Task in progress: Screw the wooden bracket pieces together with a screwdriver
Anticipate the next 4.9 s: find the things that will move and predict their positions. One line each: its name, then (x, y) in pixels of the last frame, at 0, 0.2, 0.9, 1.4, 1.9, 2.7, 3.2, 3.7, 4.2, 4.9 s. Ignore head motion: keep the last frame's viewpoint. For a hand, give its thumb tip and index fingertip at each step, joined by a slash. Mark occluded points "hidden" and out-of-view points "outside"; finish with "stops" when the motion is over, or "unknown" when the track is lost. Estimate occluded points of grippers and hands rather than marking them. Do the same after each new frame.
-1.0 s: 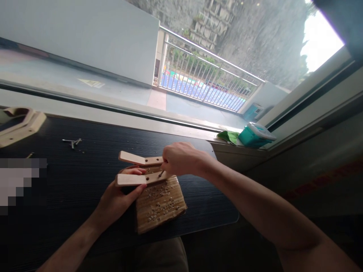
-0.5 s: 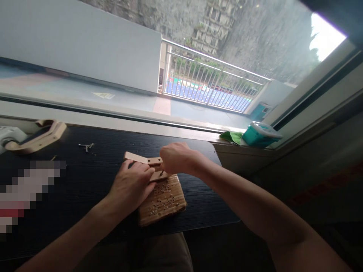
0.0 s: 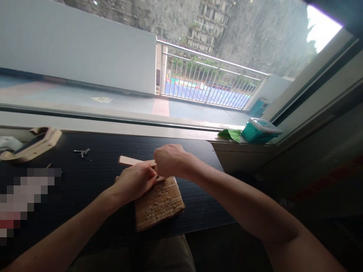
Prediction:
left hand: (157, 177)/(156, 182) (155, 177)/(155, 180) (159, 176)/(153, 183) (154, 176)/(153, 179) (154, 177)/(152, 181) (157, 177)/(150, 185) stops
right hand: (157, 170)/(157, 165) (158, 170)/(157, 167) (157, 166)/(160, 165) (157, 167)/(160, 172) (156, 168)/(156, 171) (160, 166)/(160, 170) stops

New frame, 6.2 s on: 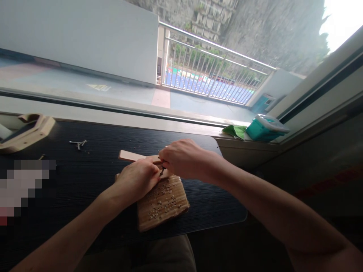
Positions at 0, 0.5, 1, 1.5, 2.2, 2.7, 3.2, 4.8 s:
left hand: (162, 175)/(152, 184) (158, 175)/(152, 182) (158, 175)/(152, 183) (157, 174)/(156, 172) (162, 175)/(155, 182) (160, 175)/(154, 183) (161, 175)/(157, 180) (161, 176)/(154, 183)

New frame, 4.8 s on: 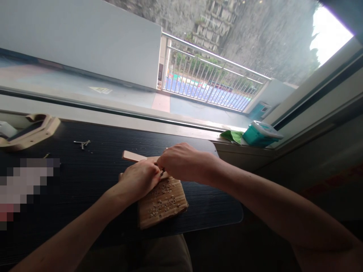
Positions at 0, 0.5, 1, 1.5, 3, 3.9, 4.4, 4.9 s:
left hand: (162, 175)/(155, 182) (164, 175)/(157, 181) (162, 174)/(158, 176) (163, 174)/(156, 182) (162, 174)/(157, 181) (163, 174)/(160, 174) unknown
right hand: (169, 167)/(169, 171) (166, 164)/(168, 167) (169, 168)/(169, 172) (171, 165)/(171, 168) (167, 163)/(168, 167) (162, 161)/(169, 166) (170, 164)/(172, 172) (167, 163)/(170, 165)

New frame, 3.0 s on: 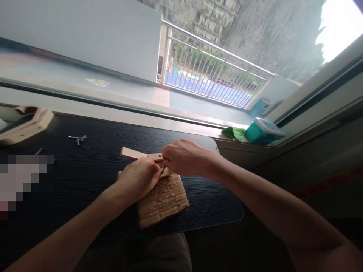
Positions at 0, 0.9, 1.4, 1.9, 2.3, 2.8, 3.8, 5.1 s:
left hand: (163, 172)/(157, 179) (164, 172)/(160, 172) unknown

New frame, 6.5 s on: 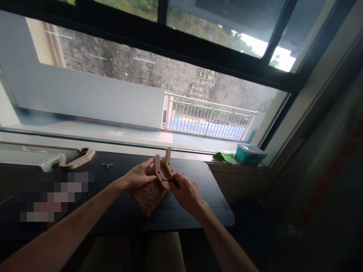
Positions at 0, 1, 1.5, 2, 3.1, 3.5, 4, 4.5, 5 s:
wooden block with curved brackets: (151, 188) (148, 197) (148, 197) (147, 195) (148, 195) (147, 195) (145, 195) (142, 194) (133, 189)
small dark-handled screwdriver: (173, 181) (170, 207) (172, 207) (169, 206) (170, 209) (174, 207) (165, 215) (161, 214) (149, 207)
left hand: (157, 178)/(159, 163) (158, 199)/(158, 179) (157, 198)/(158, 179) (159, 186)/(158, 178) (158, 186)/(158, 178) (157, 190)/(157, 177) (150, 195)/(158, 179) (146, 194)/(153, 181) (136, 190)/(142, 178)
right hand: (171, 183)/(171, 180) (169, 210)/(167, 203) (169, 209)/(168, 203) (169, 210)/(163, 204) (167, 209)/(163, 200) (171, 210)/(170, 200) (164, 216)/(162, 213) (162, 217)/(158, 211) (148, 213)/(146, 207)

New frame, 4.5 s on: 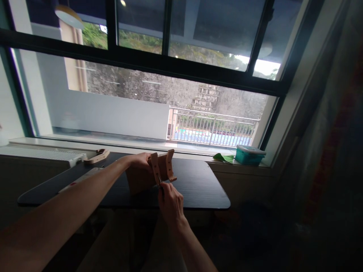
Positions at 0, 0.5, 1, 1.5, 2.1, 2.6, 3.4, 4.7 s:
wooden block with curved brackets: (147, 173) (140, 169) (139, 168) (150, 176) stops
small dark-handled screwdriver: (162, 188) (152, 180) (150, 182) (167, 187) stops
left hand: (151, 172)/(156, 165) (143, 168)/(148, 162) (142, 168)/(148, 161) (156, 174)/(158, 165) stops
right hand: (162, 190)/(159, 186) (152, 183)/(150, 180) (151, 185)/(148, 181) (167, 189)/(165, 184) (168, 187)/(166, 184) (167, 188)/(166, 186) (166, 189)/(165, 189) (165, 188)/(164, 184)

